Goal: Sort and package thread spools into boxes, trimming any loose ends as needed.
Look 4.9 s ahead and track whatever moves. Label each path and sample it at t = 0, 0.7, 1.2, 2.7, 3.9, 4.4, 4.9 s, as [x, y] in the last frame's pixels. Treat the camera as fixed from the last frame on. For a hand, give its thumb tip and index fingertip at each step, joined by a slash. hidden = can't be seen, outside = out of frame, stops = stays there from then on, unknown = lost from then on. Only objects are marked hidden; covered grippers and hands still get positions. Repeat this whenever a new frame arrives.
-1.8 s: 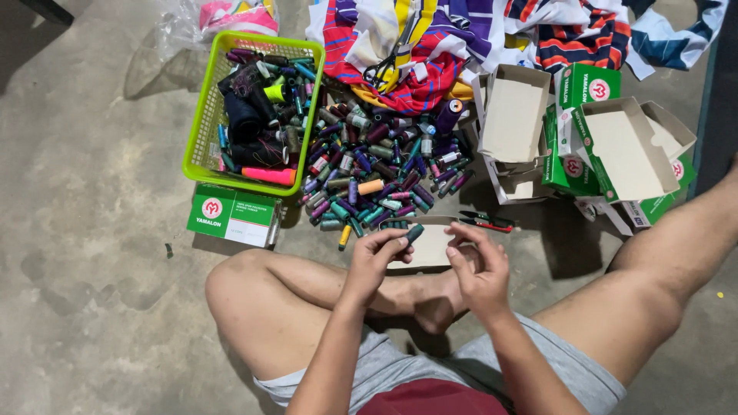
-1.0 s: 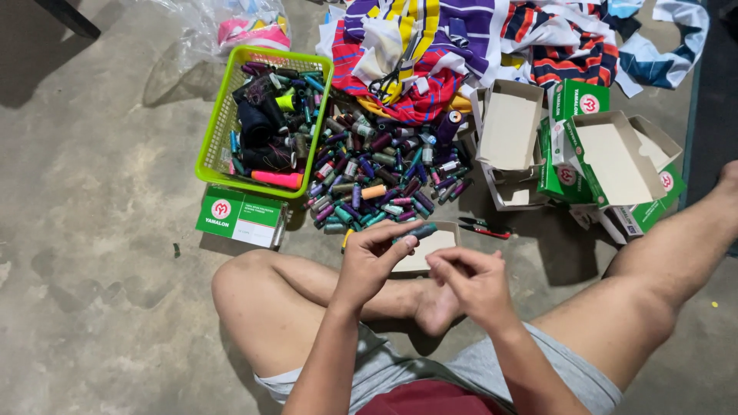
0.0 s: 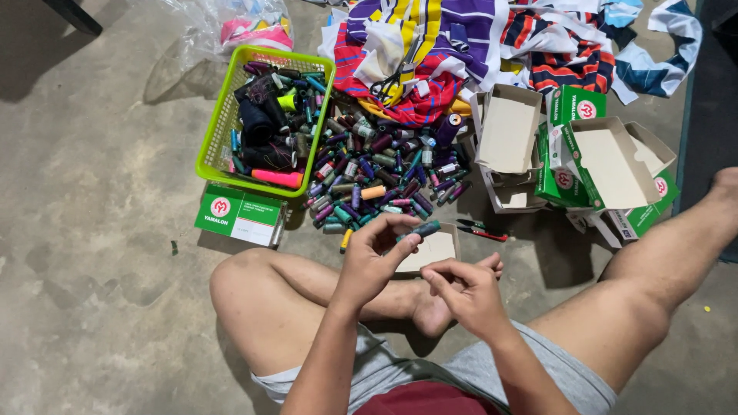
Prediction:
dark teal thread spool: [422, 231] [424, 239] [424, 241] [430, 245] [430, 251] [437, 248] [413, 242]
red and black thread snips: [482, 231] [482, 231] [482, 231] [479, 264] [511, 261] [459, 238] [430, 230]
left hand: [416, 238]/[418, 217] [438, 254]/[434, 218] [439, 255]/[444, 227] [438, 266]/[447, 240] [439, 273]/[449, 242] [399, 242]/[394, 207] [376, 222]/[378, 222]
right hand: [427, 271]/[420, 272] [448, 242]/[443, 229] [445, 241]/[441, 228] [476, 271]/[476, 239] [492, 272]/[493, 234] [455, 248]/[458, 254] [430, 237]/[434, 233]

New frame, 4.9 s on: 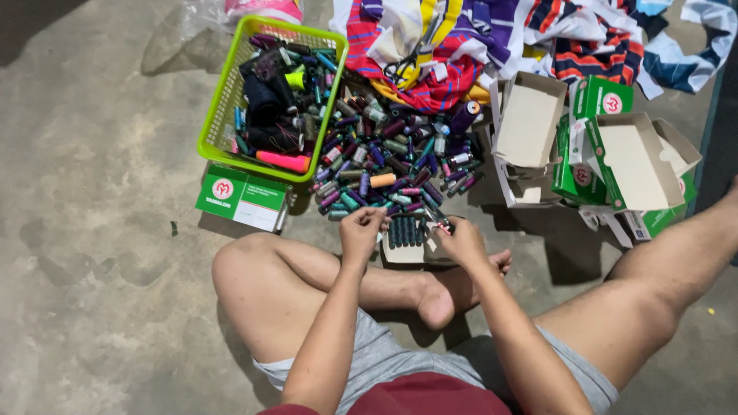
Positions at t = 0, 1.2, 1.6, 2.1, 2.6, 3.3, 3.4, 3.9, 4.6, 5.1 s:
dark teal thread spool: [392, 233] [392, 233] [392, 233] [389, 230] [426, 238] [437, 243] [439, 244] [450, 256] [451, 268] [453, 277]
red and black thread snips: [438, 221] [430, 249] [507, 177] [468, 238] [455, 247] [477, 288] [482, 294] [548, 274] [513, 293] [522, 269]
left hand: [384, 212]/[385, 212] [392, 243]/[384, 240] [392, 242]/[385, 237] [387, 240]/[382, 232] [425, 253]/[420, 240] [434, 257]/[444, 234] [434, 255]/[445, 233] [445, 262]/[452, 245] [442, 271]/[457, 261] [447, 281]/[457, 269]
right hand: [437, 228]/[441, 224] [432, 253]/[436, 252] [485, 180]/[488, 168] [453, 237]/[453, 234] [432, 245]/[430, 239] [453, 283]/[447, 293] [457, 287]/[451, 297] [509, 264]/[501, 250] [466, 287]/[471, 283] [475, 267]/[474, 264]

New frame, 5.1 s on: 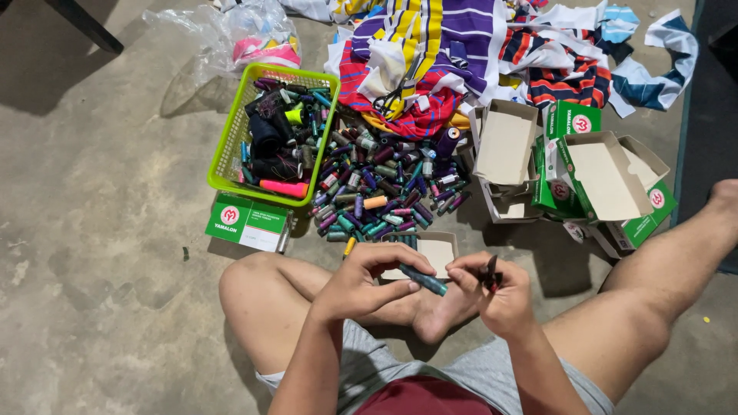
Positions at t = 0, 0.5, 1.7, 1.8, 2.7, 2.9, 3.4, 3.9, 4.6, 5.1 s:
dark teal thread spool: [424, 280] [429, 289] [443, 289] [442, 286] [439, 290] [440, 288] [438, 280] [439, 282] [436, 274] [437, 282]
red and black thread snips: [490, 273] [489, 268] [497, 251] [497, 251] [486, 244] [478, 241] [474, 270] [458, 273] [470, 260] [457, 260]
left hand: [420, 284]/[429, 273] [429, 297]/[443, 283] [441, 289]/[455, 264] [440, 287]/[452, 276] [438, 284]/[452, 265] [437, 282]/[450, 257] [433, 273]/[444, 250] [434, 273]/[445, 253] [435, 269]/[438, 241] [444, 286]/[448, 251]
right hand: [450, 274]/[451, 271] [449, 261]/[449, 264] [461, 244]/[459, 243] [462, 243]/[460, 243] [454, 242]/[452, 241] [457, 248]/[456, 230] [473, 274]/[467, 251] [465, 277]/[450, 257] [444, 271]/[446, 260] [445, 267]/[454, 281]

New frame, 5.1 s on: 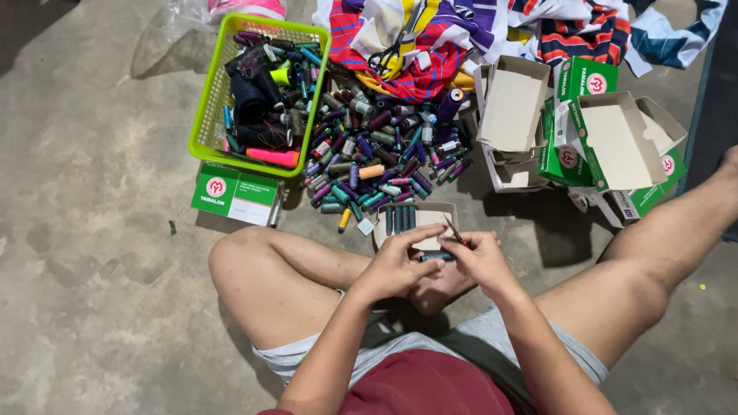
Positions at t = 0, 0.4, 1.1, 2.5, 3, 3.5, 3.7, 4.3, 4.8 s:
dark teal thread spool: [435, 256] [428, 241] [394, 217] [408, 222] stops
red and black thread snips: [457, 234] [465, 231] [400, 208] [472, 209] [476, 206] [463, 205] [463, 204] hidden hidden
left hand: [443, 262]/[448, 226] [428, 247]/[427, 213] [356, 208]/[359, 203] [363, 222]/[357, 224] [365, 214]/[362, 212] [340, 201]/[330, 188] [336, 176]/[327, 170] [214, 146]/[215, 140] [218, 158]/[213, 146]
right hand: [443, 241]/[453, 256] [442, 239]/[441, 240] [392, 209]/[397, 198] [470, 215]/[464, 214] [470, 208]/[474, 199] [458, 213]/[468, 197] [461, 211]/[469, 197] [379, 173]/[377, 172] [266, 145]/[269, 119]

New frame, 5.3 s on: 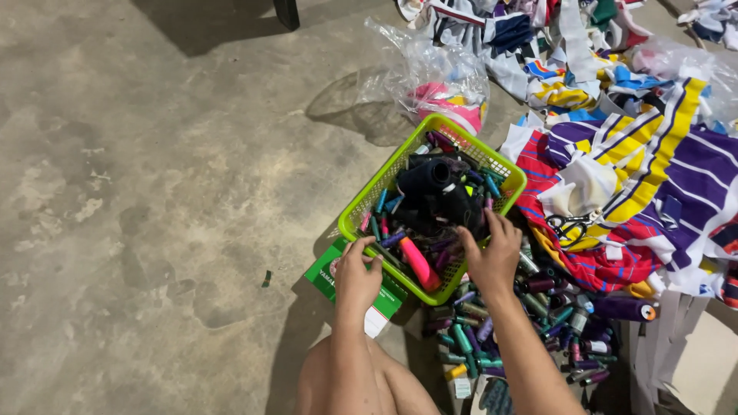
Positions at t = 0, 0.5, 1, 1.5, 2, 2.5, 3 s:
large black thread cone: [459, 210] [410, 232] [382, 230] stops
neon pink thread spool: [420, 264] [420, 261] [421, 258] [424, 255] [429, 269] [441, 270] [441, 270]
left hand: [379, 261]/[376, 242] [391, 253]/[384, 232] [410, 245]/[410, 233] [435, 270]/[443, 248] [431, 254]/[420, 220] [482, 279]/[487, 269] [492, 325]/[499, 326]
right hand: [461, 229]/[486, 210] [410, 252]/[429, 231] [453, 249]/[478, 226] [448, 253]/[464, 241] [527, 314]/[529, 298] [556, 401]/[556, 389] [532, 390]/[530, 380]

